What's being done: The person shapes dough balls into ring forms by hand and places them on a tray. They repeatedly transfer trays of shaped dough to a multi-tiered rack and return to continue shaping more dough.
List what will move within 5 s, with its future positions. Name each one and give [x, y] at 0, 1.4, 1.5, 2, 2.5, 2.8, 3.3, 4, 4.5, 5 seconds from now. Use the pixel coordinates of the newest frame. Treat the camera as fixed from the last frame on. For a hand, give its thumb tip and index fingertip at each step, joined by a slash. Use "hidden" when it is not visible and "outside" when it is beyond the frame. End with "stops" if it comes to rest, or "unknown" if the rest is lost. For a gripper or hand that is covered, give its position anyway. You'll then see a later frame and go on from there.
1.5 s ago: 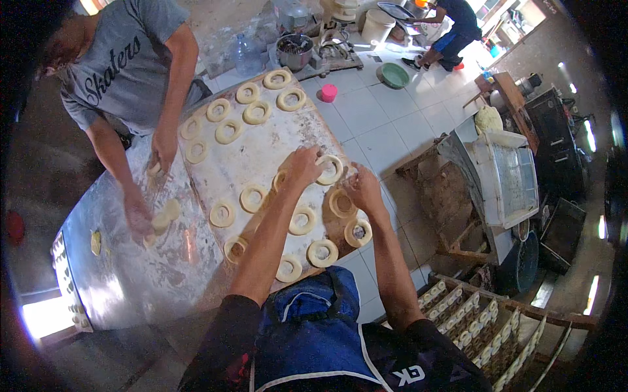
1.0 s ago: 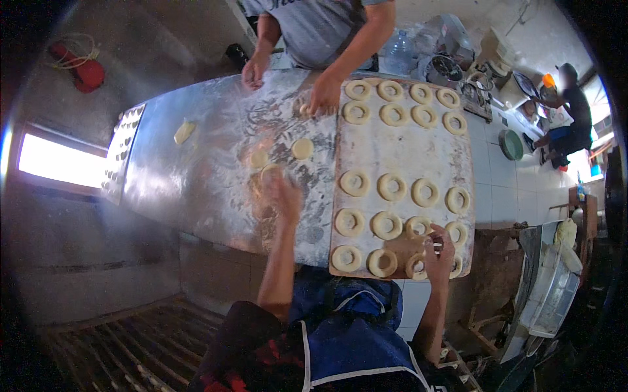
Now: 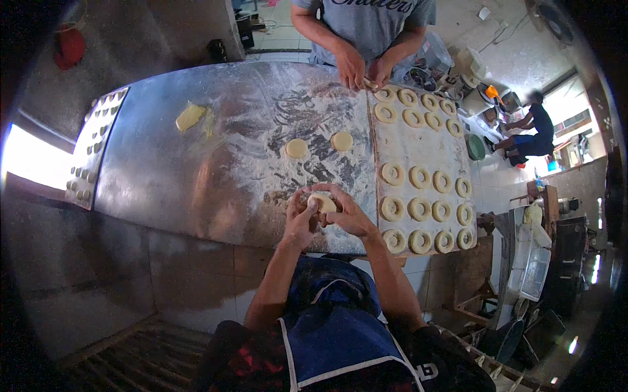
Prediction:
dough piece shaped into a ring: [322, 204] [445, 178] [447, 176] [470, 164] [459, 159] stops
dough piece shaped into a ring: [341, 141] [341, 141] [341, 141] [341, 141] [341, 141] [341, 141] [363, 168] [333, 195] [361, 194] [390, 194]
left hand: [315, 205]/[311, 191] [432, 162]/[430, 173] [436, 158]/[435, 169] [459, 143]/[454, 149] [457, 154]/[454, 147] [365, 148]/[363, 138] [356, 171]/[353, 162] [333, 202]/[327, 184] [345, 177]/[353, 183] [371, 177]/[378, 179]
right hand: [321, 212]/[315, 190] [456, 169]/[441, 182] [456, 168]/[444, 184] [469, 164]/[464, 167] [465, 191]/[473, 183] [465, 222]/[468, 210] [370, 177]/[369, 161] [345, 178]/[338, 180] [373, 179]/[366, 197] [403, 191]/[398, 196]

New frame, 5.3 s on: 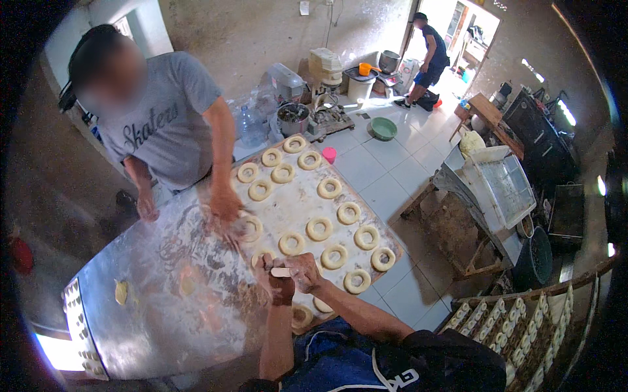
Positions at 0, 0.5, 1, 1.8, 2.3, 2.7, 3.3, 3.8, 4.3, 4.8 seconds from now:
dough piece shaped into a ring: [281, 271] [308, 244] [305, 216] [294, 204] stops
dough piece shaped into a ring: [186, 286] [186, 286] [186, 286] [186, 286] [219, 290] [217, 309] [224, 299] [248, 283] [265, 256] [281, 245]
left hand: [262, 264]/[270, 261] [284, 240]/[299, 242] [285, 206]/[289, 212] [235, 253]/[224, 250] [212, 299]/[209, 293] [211, 315]/[207, 305] [212, 297]/[215, 294] [229, 276]/[241, 275] [265, 244]/[268, 246] [261, 241]/[269, 242]
right hand: [280, 273]/[287, 270] [308, 245]/[312, 249] [312, 210]/[312, 211] [343, 261]/[338, 243] [220, 300]/[217, 286] [215, 318]/[206, 297] [219, 291]/[226, 305] [239, 281]/[249, 285] [268, 250]/[268, 255] [278, 240]/[285, 245]

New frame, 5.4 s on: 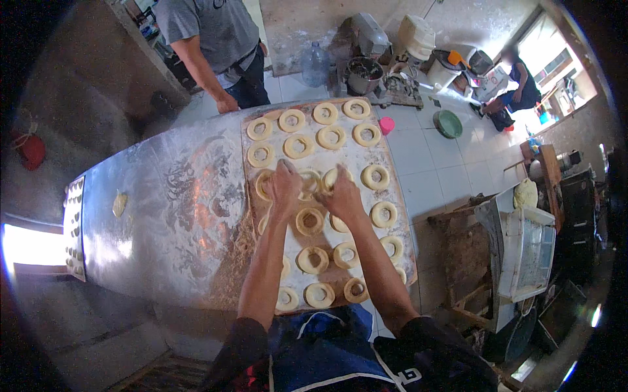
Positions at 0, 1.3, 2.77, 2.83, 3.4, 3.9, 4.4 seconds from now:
wooden tray of dough rings: [324, 201] [321, 201] [297, 298] [297, 299] [304, 321] [306, 341] [296, 348]
left hand: [288, 168]/[283, 168] [257, 278]/[262, 269] [364, 326]/[362, 322] [366, 322]/[362, 318] [360, 318]/[361, 314] [351, 322]/[355, 324] [353, 316]/[351, 318]
right hand: [318, 194]/[332, 170] [427, 233]/[411, 238] [332, 235]/[329, 232] [325, 231]/[323, 234] [291, 275]/[293, 273] [278, 344]/[279, 341] [277, 321]/[279, 321]

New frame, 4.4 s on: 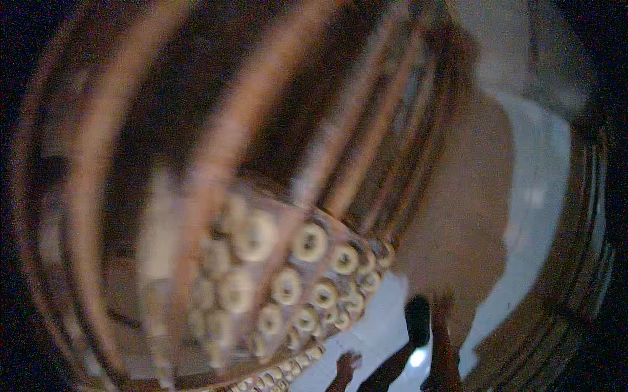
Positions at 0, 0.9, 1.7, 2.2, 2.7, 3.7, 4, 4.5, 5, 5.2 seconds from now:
left hand: [355, 361]/[355, 350] [359, 310]/[362, 303] unknown

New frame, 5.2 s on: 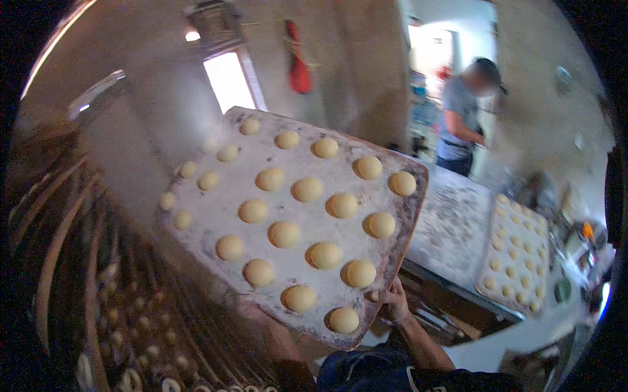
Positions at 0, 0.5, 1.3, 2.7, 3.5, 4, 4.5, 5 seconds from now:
floured tray of dough balls: [294, 216] [472, 243] [526, 253] stops
floured tray of dough balls: [31, 205] [31, 205] [31, 205] [31, 205] [31, 205] [77, 183] [163, 158] [375, 228]
left hand: [272, 275]/[279, 272] [433, 264]/[432, 269] [465, 292]/[463, 281] [315, 377]/[315, 380] [244, 391]/outside [167, 370]/[162, 372] [220, 302]/[212, 301] [340, 300]/[334, 297]
right hand: [373, 293]/[372, 269] [468, 329]/[477, 317] [511, 316]/[511, 319] [426, 344]/[428, 337] [65, 239]/[67, 255] [76, 232]/[75, 234] [205, 196]/[187, 187] [463, 282]/[444, 271]

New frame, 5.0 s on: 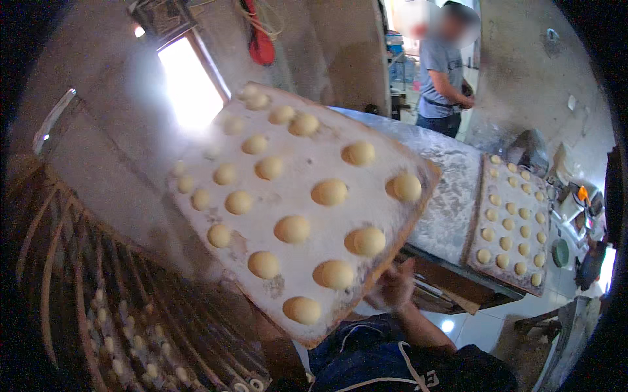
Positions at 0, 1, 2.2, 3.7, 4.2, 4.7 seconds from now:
floured tray of dough balls: [289, 196] [488, 219] [501, 229] stops
left hand: [267, 278]/[264, 274] [431, 205]/[430, 201] [467, 218]/[458, 212] outside outside outside
right hand: [397, 267]/[371, 250] [536, 264]/[528, 271] [550, 268]/[556, 259] [518, 352]/[521, 350] [531, 333]/[533, 329] [518, 332]/[516, 331]

